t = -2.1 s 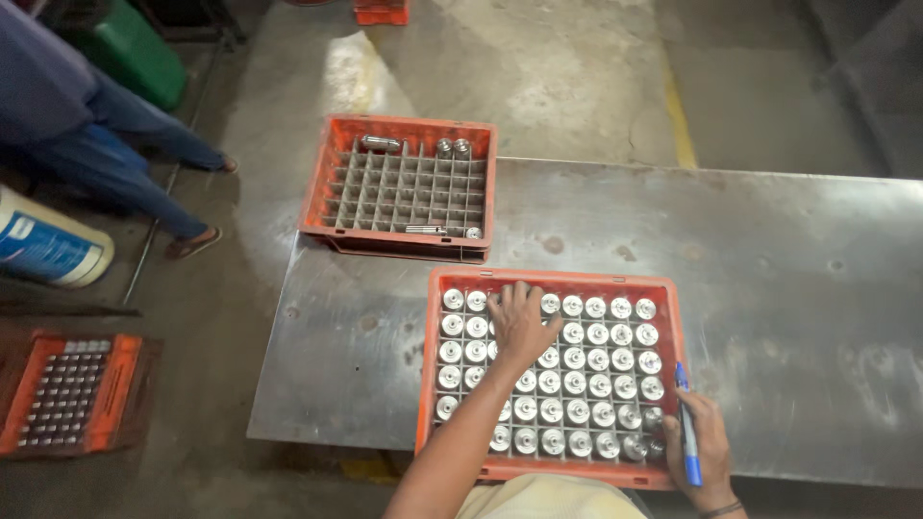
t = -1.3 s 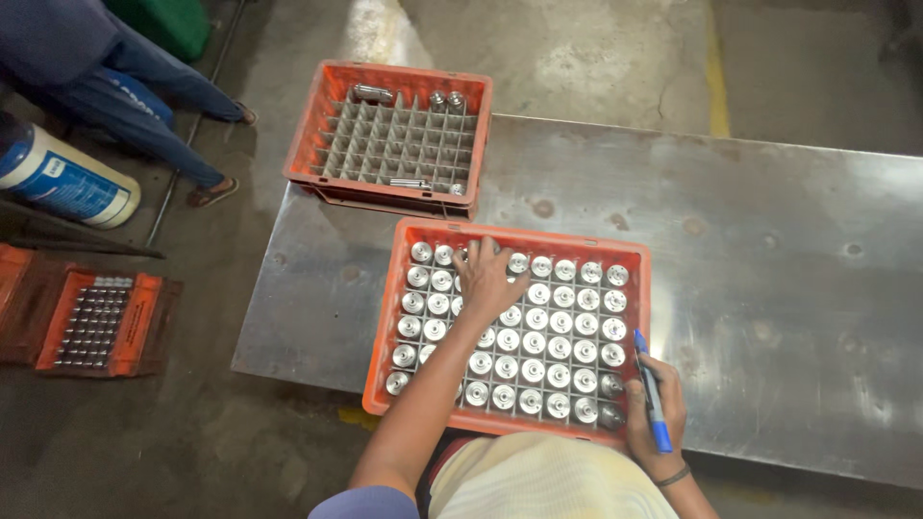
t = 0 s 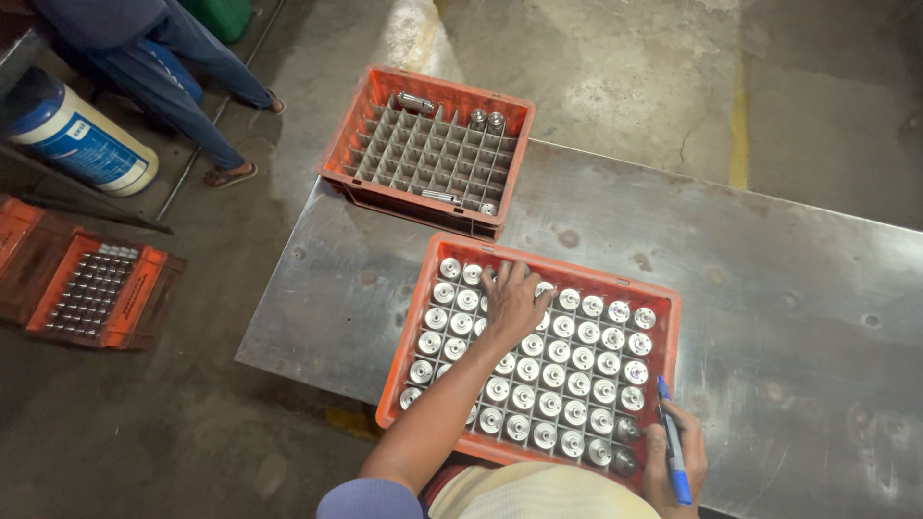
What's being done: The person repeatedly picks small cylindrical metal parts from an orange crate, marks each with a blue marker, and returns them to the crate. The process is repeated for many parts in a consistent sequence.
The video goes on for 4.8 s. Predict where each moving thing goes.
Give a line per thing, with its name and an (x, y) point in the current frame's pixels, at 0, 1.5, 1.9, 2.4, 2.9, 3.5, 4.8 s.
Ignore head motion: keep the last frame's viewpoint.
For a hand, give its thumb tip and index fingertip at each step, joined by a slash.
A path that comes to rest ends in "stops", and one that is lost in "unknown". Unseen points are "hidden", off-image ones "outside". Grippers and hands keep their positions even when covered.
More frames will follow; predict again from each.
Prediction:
left hand: (558, 291)/(541, 283) (554, 299)/(536, 291) (553, 298)/(536, 291) (554, 297)/(538, 286) (557, 293)/(537, 284) (537, 298)/(553, 292) (559, 297)/(554, 278)

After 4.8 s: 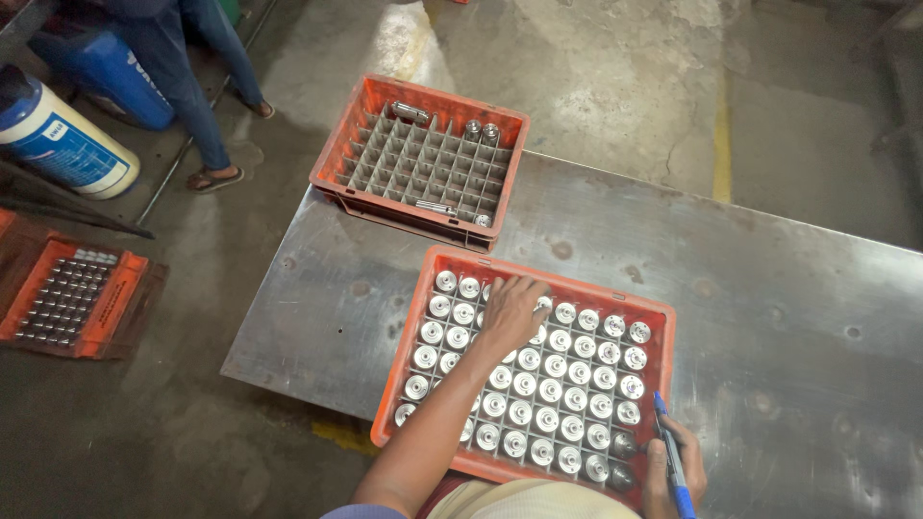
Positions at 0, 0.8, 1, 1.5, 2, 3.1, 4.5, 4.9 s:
left hand: (552, 309)/(548, 289) (541, 306)/(548, 296) (553, 308)/(543, 298) (529, 312)/(552, 299) (544, 308)/(547, 297) stops

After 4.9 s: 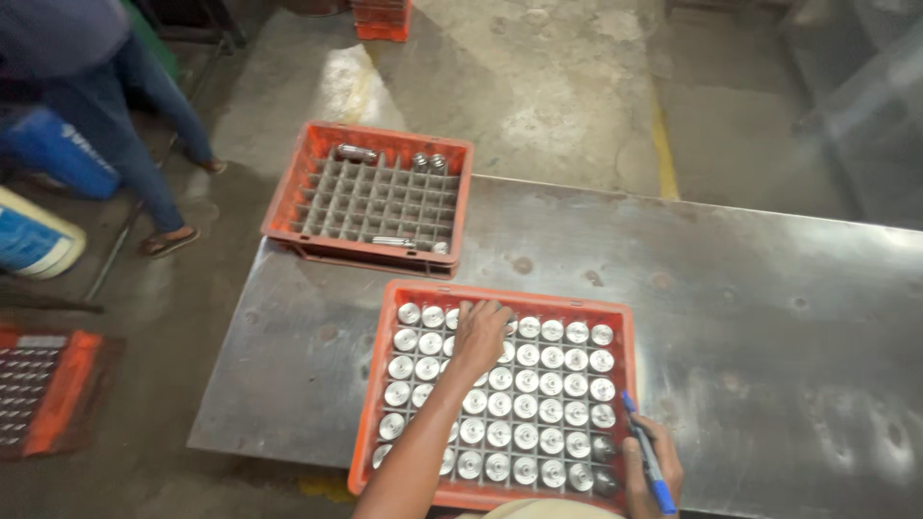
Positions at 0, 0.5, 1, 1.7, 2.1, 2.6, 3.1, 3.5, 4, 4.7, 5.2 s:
left hand: (513, 324)/(512, 317) (512, 328)/(516, 313) (516, 323)/(511, 315) (513, 325)/(514, 314) (509, 324)/(516, 317) (523, 325)/(513, 311) (511, 324)/(515, 314) (519, 325)/(507, 320) (513, 341)/(497, 318) (484, 381)/(476, 359) (504, 337)/(481, 326)
right hand: (623, 424)/(632, 402) (628, 424)/(636, 400) (630, 422)/(638, 400) (630, 423)/(638, 400) (630, 423)/(637, 400) (627, 421)/(637, 398) (630, 429)/(637, 405) (631, 431)/(638, 407) (630, 443)/(637, 421) (623, 450)/(630, 430) (614, 446)/(620, 428)

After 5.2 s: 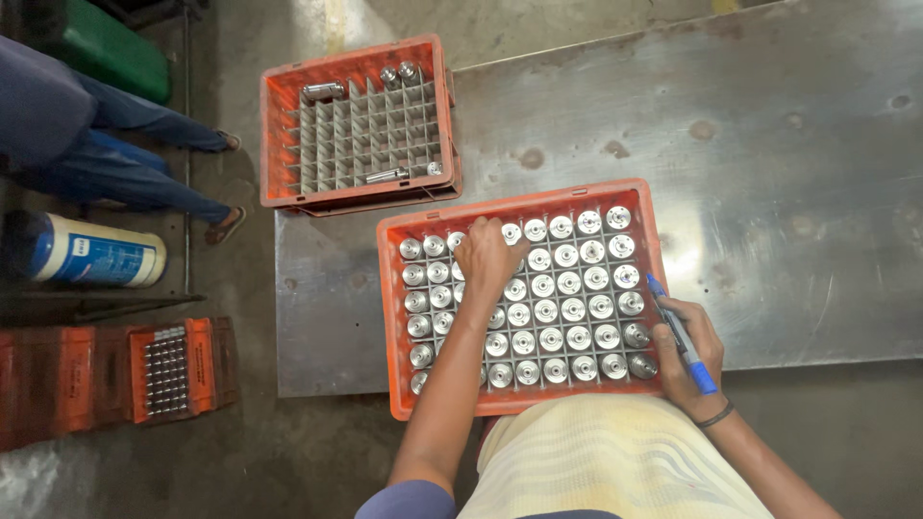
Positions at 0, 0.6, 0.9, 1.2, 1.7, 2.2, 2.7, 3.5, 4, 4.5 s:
blue marker: (681, 336) (674, 335) (672, 343) (638, 370) (603, 367) (612, 355) (619, 348) (573, 358) (574, 366) (609, 334)
cylindrical metal part: (511, 234) (514, 282) (524, 292) (528, 294) (527, 297) (495, 245) (507, 234) stops
cylindrical metal part: (513, 262) (513, 262) (513, 262) (513, 262) (513, 262) (513, 262) (494, 262) (516, 291) (511, 290) (496, 265)
left hand: (527, 239)/(501, 234) (507, 273)/(507, 265) (510, 269)/(524, 259) (508, 273)/(526, 261) (528, 279)/(524, 270) (499, 245)/(482, 226) (501, 272)/(475, 256) (498, 275)/(507, 263) (496, 274)/(509, 262) (503, 271)/(493, 261)
right hand: (657, 324)/(664, 303) (652, 325)/(659, 302) (646, 329)/(646, 311) (607, 355)/(601, 338) (571, 363)/(563, 345) (582, 345)/(576, 325) (591, 336)/(584, 316) (546, 351)/(539, 334) (551, 355)/(544, 335) (580, 323)/(578, 303)

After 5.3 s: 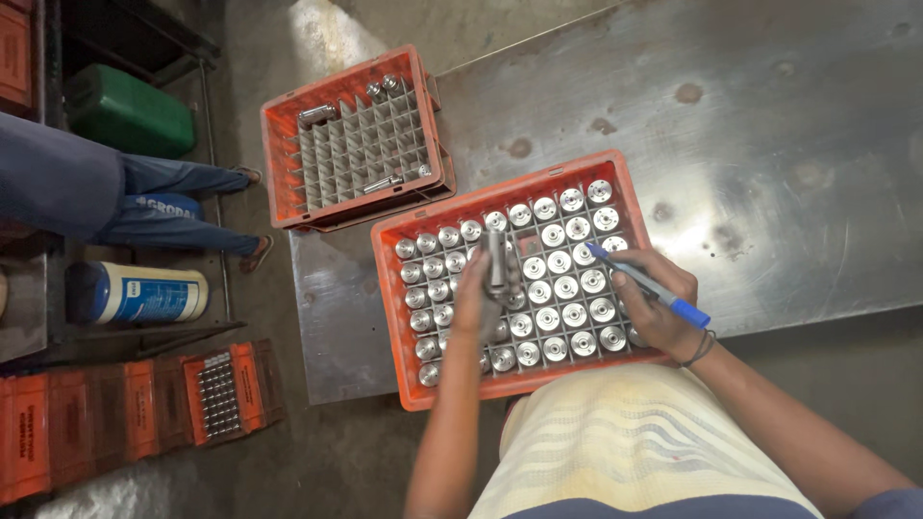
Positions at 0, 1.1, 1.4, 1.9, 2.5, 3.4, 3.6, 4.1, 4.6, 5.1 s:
blue marker: (648, 284) (619, 344) (606, 337) (623, 320) (634, 307) (607, 321) (609, 323) (618, 316) (623, 309) (589, 346)
cylindrical metal part: (496, 221) (496, 221) (496, 221) (496, 221) (496, 221) (496, 221) (496, 221) (493, 224) (482, 260) (525, 282)
cylindrical metal part: (496, 261) (533, 276) (534, 273) (517, 252) (526, 242) stops
cylindrical metal part: (519, 215) (519, 215) (519, 215) (519, 215) (514, 215) (534, 274) (535, 274) (519, 215) stops
left hand: (491, 264)/(495, 241) (507, 253)/(537, 241) (503, 248)/(537, 241) (527, 253)/(514, 243) (524, 218)/(501, 208) (521, 244)/(533, 246) (526, 254)/(534, 246) (507, 235)/(480, 212) (468, 252)/(477, 230) (508, 253)/(534, 243)
right hand: (616, 273)/(614, 259) (591, 334)/(582, 319) (581, 326)/(571, 311) (592, 312)/(583, 296) (608, 301)/(600, 287) (579, 323)/(570, 308) (578, 324)/(570, 307) (589, 308)/(583, 292) (592, 301)/(585, 287) (564, 334)/(556, 320)

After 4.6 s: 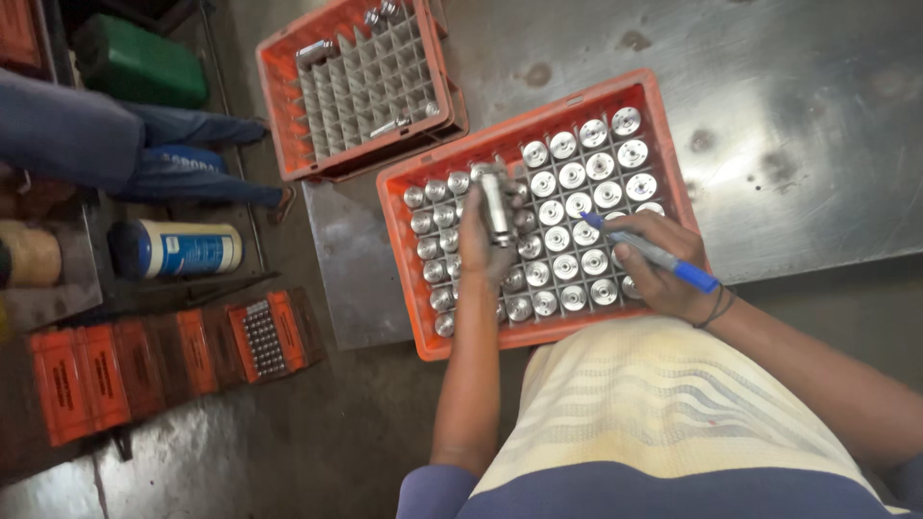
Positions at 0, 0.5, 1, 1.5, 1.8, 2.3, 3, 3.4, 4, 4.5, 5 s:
blue marker: (649, 252) (611, 293) (619, 276) (624, 262) (638, 251) (631, 261) (606, 274) (594, 279) (639, 249) (665, 245) (665, 258)
cylindrical metal part: (495, 205) (542, 226) (523, 211) (518, 171) (509, 165) stops
cylindrical metal part: (481, 173) (481, 173) (481, 173) (482, 172) (466, 202) (506, 222) (528, 227) (514, 225) (480, 177) stops
cylindrical metal part: (537, 272) (537, 272) (537, 272) (537, 272) (537, 272) (537, 272) (537, 272) (537, 272) (537, 272) (536, 274) (493, 273)
left hand: (482, 196)/(491, 171) (525, 195)/(553, 182) (532, 187)/(533, 176) (500, 183)/(469, 167) (476, 213)/(448, 191) (487, 210)/(513, 195) (512, 209)/(524, 191) (509, 197)/(521, 187) (493, 182)/(482, 174) (546, 280)/(527, 268) (498, 286)/(471, 246)
right hand: (614, 245)/(607, 230) (584, 281)/(575, 266) (587, 272)/(579, 255) (595, 262)/(587, 245) (605, 244)/(598, 229) (596, 260)/(589, 242) (572, 273)/(563, 255) (571, 274)/(560, 260) (605, 240)/(597, 224) (630, 235)/(623, 220) (631, 247)/(623, 234)

